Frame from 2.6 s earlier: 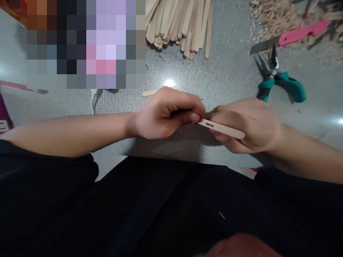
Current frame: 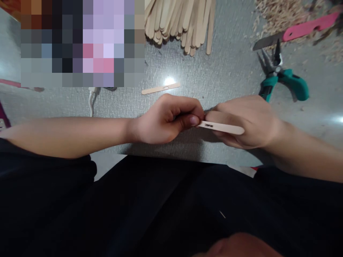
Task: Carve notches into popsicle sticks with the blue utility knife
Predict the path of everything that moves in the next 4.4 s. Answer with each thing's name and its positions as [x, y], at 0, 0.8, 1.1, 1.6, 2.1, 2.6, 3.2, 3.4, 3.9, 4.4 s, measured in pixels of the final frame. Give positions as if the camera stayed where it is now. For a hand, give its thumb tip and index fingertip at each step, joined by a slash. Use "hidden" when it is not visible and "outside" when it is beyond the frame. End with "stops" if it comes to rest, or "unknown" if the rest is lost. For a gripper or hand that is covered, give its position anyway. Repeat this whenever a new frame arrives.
notched wooden popsicle stick: [209, 126] [209, 121] [208, 121] [203, 120] [203, 119] [204, 121] [204, 108] [204, 87] [209, 96] [220, 92]
left hand: [195, 121]/[193, 131] [202, 118]/[195, 125] [202, 116]/[195, 125] [202, 124]/[188, 127] [204, 127]/[187, 125] [207, 121]/[189, 125] [208, 110]/[187, 117] [201, 89]/[188, 102] [195, 103]/[191, 108] [180, 126]/[182, 102]
right hand: [206, 125]/[204, 125] [207, 116]/[206, 122] [205, 120]/[206, 124] [205, 124]/[200, 126] [205, 127]/[204, 131] [204, 126]/[204, 131] [211, 124]/[210, 131] [211, 109]/[209, 119] [223, 88]/[219, 95] [241, 69]/[232, 83]

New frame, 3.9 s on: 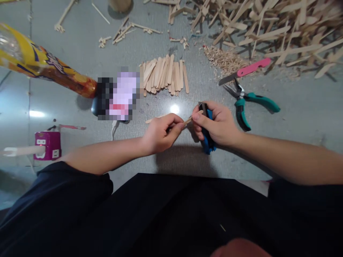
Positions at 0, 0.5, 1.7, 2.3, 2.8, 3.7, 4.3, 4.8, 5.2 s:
notched wooden popsicle stick: [190, 120] [196, 117] [192, 120] stops
left hand: [183, 125]/[181, 129] [177, 143]/[175, 125] [129, 131]/[113, 118] [130, 131]/[115, 118] [132, 133]/[121, 122] [128, 131]/[116, 120] [131, 127]/[117, 113] [132, 116]/[118, 109] [137, 115]/[125, 105]
right hand: [190, 116]/[196, 118] [199, 104]/[206, 110] [194, 106]/[199, 112] stops

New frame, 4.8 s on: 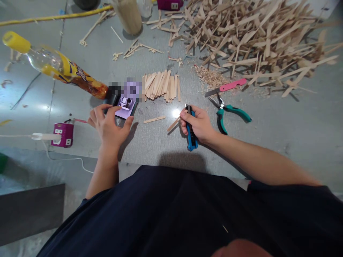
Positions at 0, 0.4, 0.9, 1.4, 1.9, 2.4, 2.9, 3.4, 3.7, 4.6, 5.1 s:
left hand: [133, 116]/[123, 110] [137, 116]/[128, 107] [129, 112]/[119, 106] [136, 118]/[129, 110] [131, 114]/[124, 108] [129, 114]/[117, 107] [128, 116]/[119, 109] [125, 115]/[117, 109] [126, 113]/[117, 107] [133, 118]/[127, 113] [139, 122]/[135, 115]

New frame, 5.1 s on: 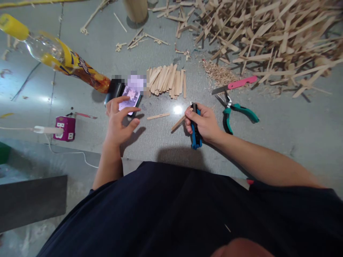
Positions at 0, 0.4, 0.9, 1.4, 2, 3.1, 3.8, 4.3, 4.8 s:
left hand: [143, 118]/[138, 111] [151, 102]/[136, 87] [147, 101]/[134, 77] [109, 99]/[108, 101] [99, 99]/[104, 98] [119, 94]/[122, 92] [120, 96]/[124, 92] [117, 94]/[120, 89] [125, 99]/[129, 90]

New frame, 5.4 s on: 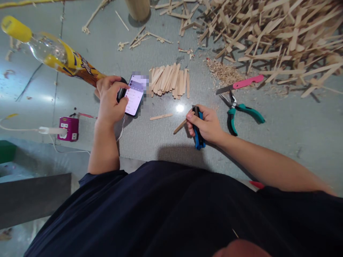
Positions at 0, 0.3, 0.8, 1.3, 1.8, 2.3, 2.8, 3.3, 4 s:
left hand: [129, 98]/[130, 91] [131, 99]/[130, 88] [132, 97]/[132, 94] [117, 86]/[124, 86] [130, 89]/[135, 81] [152, 98]/[143, 78] [130, 94]/[132, 93] [134, 90]/[132, 85] [125, 100]/[131, 93]

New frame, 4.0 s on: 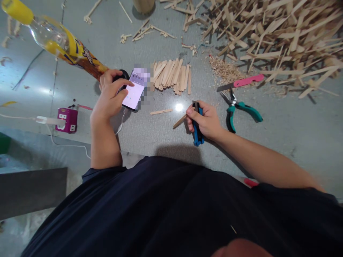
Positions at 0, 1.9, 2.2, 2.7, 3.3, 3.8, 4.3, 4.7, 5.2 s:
left hand: [126, 94]/[132, 87] [122, 93]/[128, 86] [122, 90]/[126, 82] [120, 89]/[127, 79] [126, 98]/[129, 81] [137, 99]/[133, 80] [125, 91]/[117, 77] [140, 98]/[130, 80] [137, 97]/[126, 77]

